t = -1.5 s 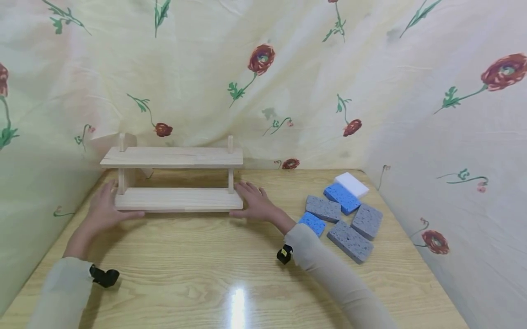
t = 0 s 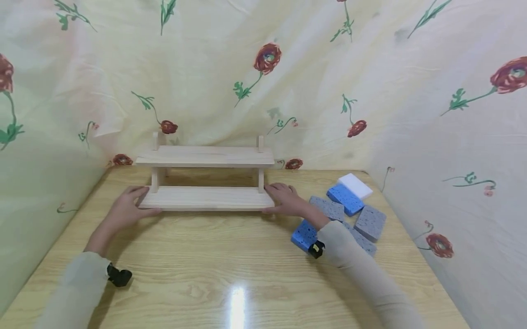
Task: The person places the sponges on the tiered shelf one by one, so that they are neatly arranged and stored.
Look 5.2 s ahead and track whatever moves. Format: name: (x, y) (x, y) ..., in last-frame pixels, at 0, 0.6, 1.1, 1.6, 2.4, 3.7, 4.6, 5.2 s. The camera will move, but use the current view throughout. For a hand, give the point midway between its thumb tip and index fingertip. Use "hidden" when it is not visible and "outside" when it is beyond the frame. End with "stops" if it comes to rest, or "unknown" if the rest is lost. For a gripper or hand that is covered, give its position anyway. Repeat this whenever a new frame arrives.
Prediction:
two-tier wooden shelf: (207, 192) (225, 191) (225, 191) (225, 191) (230, 191) stops
left hand: (163, 199) (182, 197) (182, 198) (181, 198) (187, 196) (188, 197) unknown
right hand: (272, 198) (289, 196) (290, 197) (290, 199) (295, 199) (314, 215) (319, 225) (321, 225)

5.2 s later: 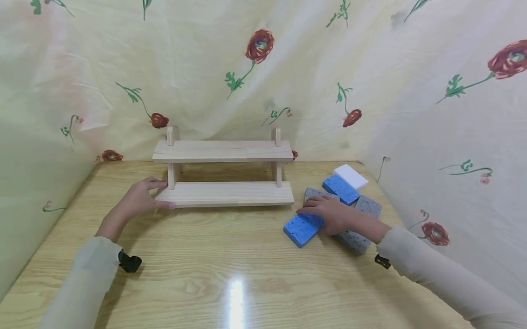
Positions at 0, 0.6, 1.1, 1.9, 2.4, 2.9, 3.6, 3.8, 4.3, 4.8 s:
blue sponge: (303, 227) (297, 229) (289, 218) (269, 185) (244, 163) (223, 148) (198, 142) (195, 141) (193, 143) (191, 144)
right hand: (318, 220) (312, 224) (303, 215) (283, 188) (259, 166) (237, 153) (211, 146) (208, 145) (204, 145) (199, 150)

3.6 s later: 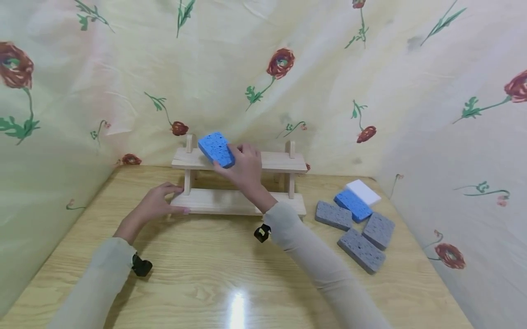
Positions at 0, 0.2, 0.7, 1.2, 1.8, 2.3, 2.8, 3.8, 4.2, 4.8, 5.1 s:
blue sponge: (217, 150) (214, 149) (211, 151) (209, 152) stops
right hand: (229, 154) (226, 153) (221, 153) (217, 157) (213, 157) (221, 164) (257, 178) (341, 204) (348, 208) (343, 206) (341, 209)

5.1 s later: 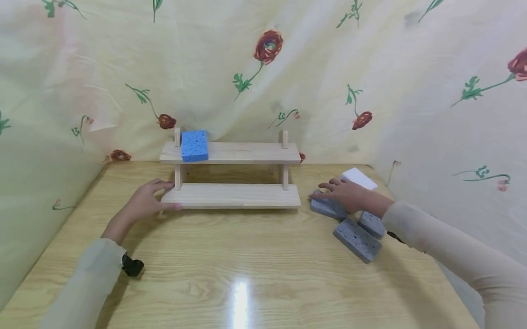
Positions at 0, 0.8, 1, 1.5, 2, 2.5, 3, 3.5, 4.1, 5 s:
gray sponge: (328, 206) (325, 201) (324, 199) (324, 188) (324, 175) (315, 167) (295, 154) (269, 145) (244, 142) (231, 145)
right hand: (336, 200) (335, 197) (334, 196) (334, 187) (334, 174) (324, 166) (305, 153) (279, 146) (254, 143) (241, 145)

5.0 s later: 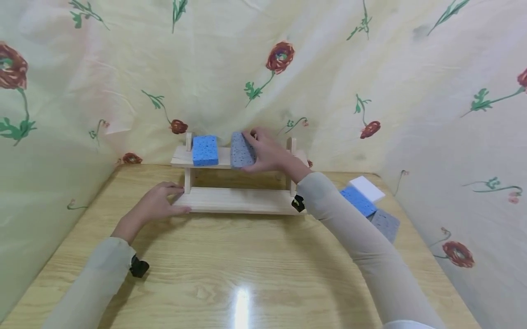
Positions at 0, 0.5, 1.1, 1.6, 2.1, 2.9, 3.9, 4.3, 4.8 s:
gray sponge: (242, 150) (236, 151) (231, 151) stops
right hand: (250, 150) (243, 150) (238, 151) (238, 150) (240, 150) (260, 153) (324, 178) (352, 189) (366, 201)

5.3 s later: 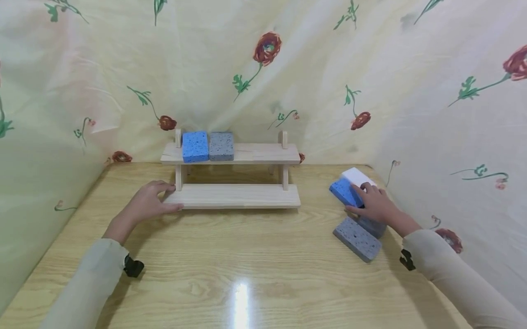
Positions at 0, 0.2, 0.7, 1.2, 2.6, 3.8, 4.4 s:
blue sponge: (347, 193) (346, 193) (340, 196) (338, 197) (325, 166) (292, 141) (274, 139)
right hand: (357, 197) (357, 197) (353, 199) (349, 201) (338, 174) (303, 152) (283, 151)

